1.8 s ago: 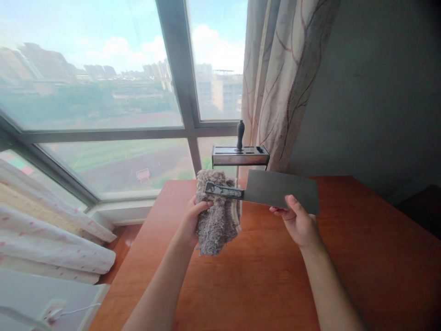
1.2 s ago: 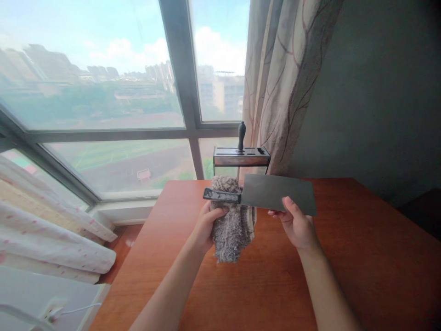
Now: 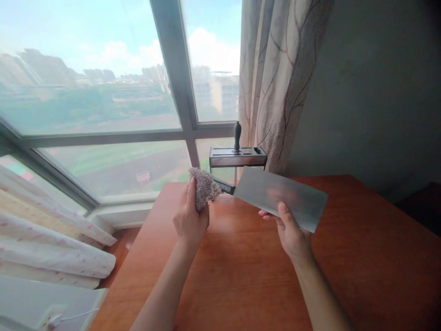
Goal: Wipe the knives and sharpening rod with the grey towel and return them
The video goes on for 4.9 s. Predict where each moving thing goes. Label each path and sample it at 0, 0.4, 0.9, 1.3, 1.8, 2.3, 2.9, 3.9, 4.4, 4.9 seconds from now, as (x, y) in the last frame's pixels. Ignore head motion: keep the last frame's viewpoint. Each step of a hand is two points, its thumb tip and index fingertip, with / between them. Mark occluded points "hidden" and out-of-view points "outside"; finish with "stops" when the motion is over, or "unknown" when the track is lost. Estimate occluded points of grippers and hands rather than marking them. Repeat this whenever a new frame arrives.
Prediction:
steel cleaver with black handle: (265, 191) (270, 192) (264, 196) (266, 192) (268, 200) (260, 192) (260, 181) (267, 186) (277, 180) (265, 190)
fluffy grey towel: (204, 188) (227, 198) (205, 187) (220, 192) (200, 206) (232, 244) (243, 217) (237, 247) (232, 227) (240, 225)
left hand: (205, 203)/(194, 179) (221, 216)/(233, 192) (204, 207)/(203, 180) (215, 211)/(212, 183) (195, 195)/(204, 196) (236, 232)/(243, 219) (243, 229)/(244, 214) (241, 231)/(246, 218) (229, 203)/(242, 207) unknown
right hand: (280, 204)/(273, 203) (276, 205)/(268, 203) (271, 209)/(260, 210) (276, 205)/(268, 204) (288, 195)/(286, 201) (280, 177)/(277, 192) (277, 169)/(277, 192) (296, 167)/(288, 176) (307, 174)/(292, 180) (289, 172)/(282, 180)

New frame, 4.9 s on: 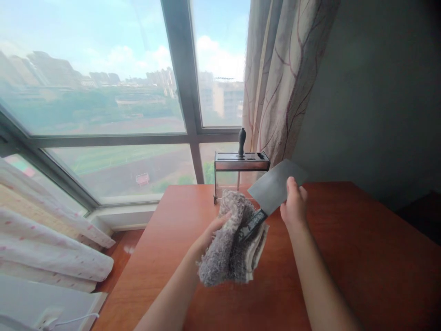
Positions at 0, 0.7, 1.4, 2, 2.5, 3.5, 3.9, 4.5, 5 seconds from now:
steel cleaver with black handle: (269, 195) (268, 192) (265, 199) (262, 202) (278, 198) (275, 199) (271, 185) (254, 171) (274, 166)
fluffy grey towel: (244, 228) (256, 227) (236, 258) (241, 271) (241, 266) (248, 265) (249, 255) (244, 241) (240, 244)
right hand: (292, 178)/(285, 185) (290, 182)/(278, 196) (292, 181)/(284, 189) (282, 181)/(278, 192) (303, 177)/(296, 186) (299, 177)/(293, 187) (279, 180)/(271, 191) (250, 202)/(245, 198) (266, 196)/(260, 197)

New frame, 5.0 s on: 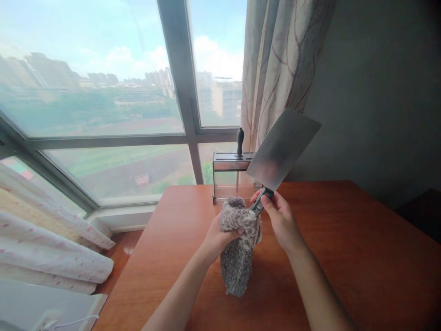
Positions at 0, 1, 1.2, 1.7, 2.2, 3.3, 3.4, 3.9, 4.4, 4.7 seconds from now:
steel cleaver with black handle: (272, 165) (231, 206) (231, 205) (237, 223) (272, 219) (264, 223) (263, 232) (251, 243) (259, 218) (255, 192)
fluffy grey towel: (238, 244) (219, 226) (220, 225) (197, 214) (211, 239) (232, 255) (229, 254) (230, 245) (234, 249) (233, 245)
left hand: (244, 229)/(241, 211) (215, 207)/(220, 203) (216, 207)/(220, 205) (195, 200)/(196, 198) (218, 225)/(219, 214) (243, 246)/(249, 230) (240, 242)/(246, 227) (236, 226)/(237, 211) (242, 236)/(244, 221) (240, 232)/(241, 219)
right hand: (264, 195)/(258, 196) (245, 228)/(245, 238) (245, 229)/(246, 239) (272, 234)/(266, 232) (312, 177)/(310, 182) (245, 164)/(248, 166) (240, 171)/(243, 173) (226, 183)/(231, 183) (238, 163)/(242, 166) (244, 135)/(249, 135)

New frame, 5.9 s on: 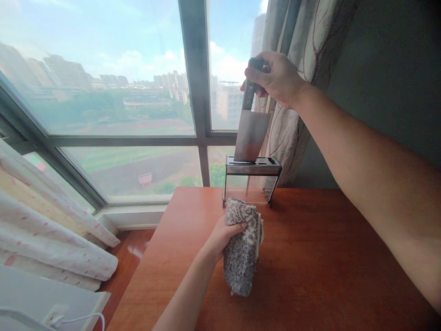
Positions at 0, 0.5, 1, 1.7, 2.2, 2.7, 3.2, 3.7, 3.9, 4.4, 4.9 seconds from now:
steel cleaver with black handle: (252, 127) (248, 130) (242, 150) (236, 180) stops
fluffy grey towel: (242, 246) (242, 245) (242, 245) (242, 246) (242, 245) (242, 240) (242, 234) stops
sharpening rod with black handle: (256, 157) (256, 157) (256, 157) (256, 157) (256, 157) (256, 157) (256, 157) (256, 157) (256, 157) (253, 155) (281, 93)
left hand: (248, 225)/(248, 217) (248, 226)/(246, 217) (248, 225)/(247, 216) (249, 225)/(248, 215) (247, 225)/(247, 217) (235, 216)/(241, 217) (233, 212)/(238, 210) (236, 220)/(247, 220) stops
right hand: (244, 72)/(251, 73) (238, 75)/(245, 75) (228, 111)/(237, 111) (226, 141)/(232, 141) (227, 147)/(230, 145) (254, 175)/(253, 169) (246, 227)/(243, 222) (261, 205)/(258, 210) (264, 165)/(262, 167) (247, 142)/(255, 147) (288, 51)/(287, 76)

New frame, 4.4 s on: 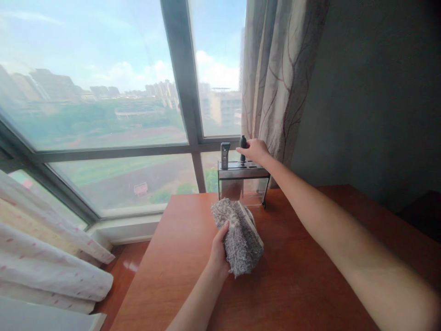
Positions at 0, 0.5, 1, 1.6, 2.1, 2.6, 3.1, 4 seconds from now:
fluffy grey towel: (239, 235) (240, 235) (238, 235) (220, 224) (223, 226) (230, 230) (196, 218) (239, 232)
sharpening rod with black handle: (243, 160) (261, 104) (301, 199) (248, 241) (247, 248) (249, 260) (238, 253) (264, 260)
left hand: (231, 223)/(241, 223) (231, 224)/(241, 224) (222, 220)/(234, 214) (210, 217)/(217, 210) (217, 219)/(222, 216) (222, 220)/(229, 219) (186, 212)/(194, 203) (240, 229)/(238, 220)
right hand: (238, 148)/(245, 152) (264, 68)/(266, 88) (327, 189)/(324, 193) (275, 259)/(266, 249) (262, 259)/(256, 257) (254, 268)/(250, 271) (257, 271)/(252, 273) (261, 264)/(261, 277)

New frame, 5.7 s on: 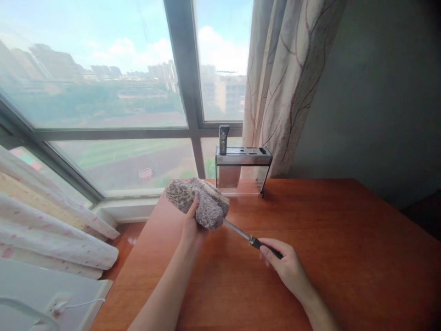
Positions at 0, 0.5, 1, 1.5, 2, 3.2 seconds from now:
fluffy grey towel: (201, 202) (219, 211) (215, 210) (224, 216) stops
sharpening rod with black handle: (240, 233) (248, 228) (246, 226) (240, 221) (241, 224) (246, 239)
left hand: (198, 200)/(202, 194) (210, 207)/(220, 204) (207, 207)/(214, 207) (215, 216)/(223, 213) stops
right hand: (263, 247)/(256, 244) (267, 243)/(261, 238) (265, 243)/(261, 237) (263, 244)/(258, 237) (259, 248)/(252, 235) (258, 240)/(249, 260)

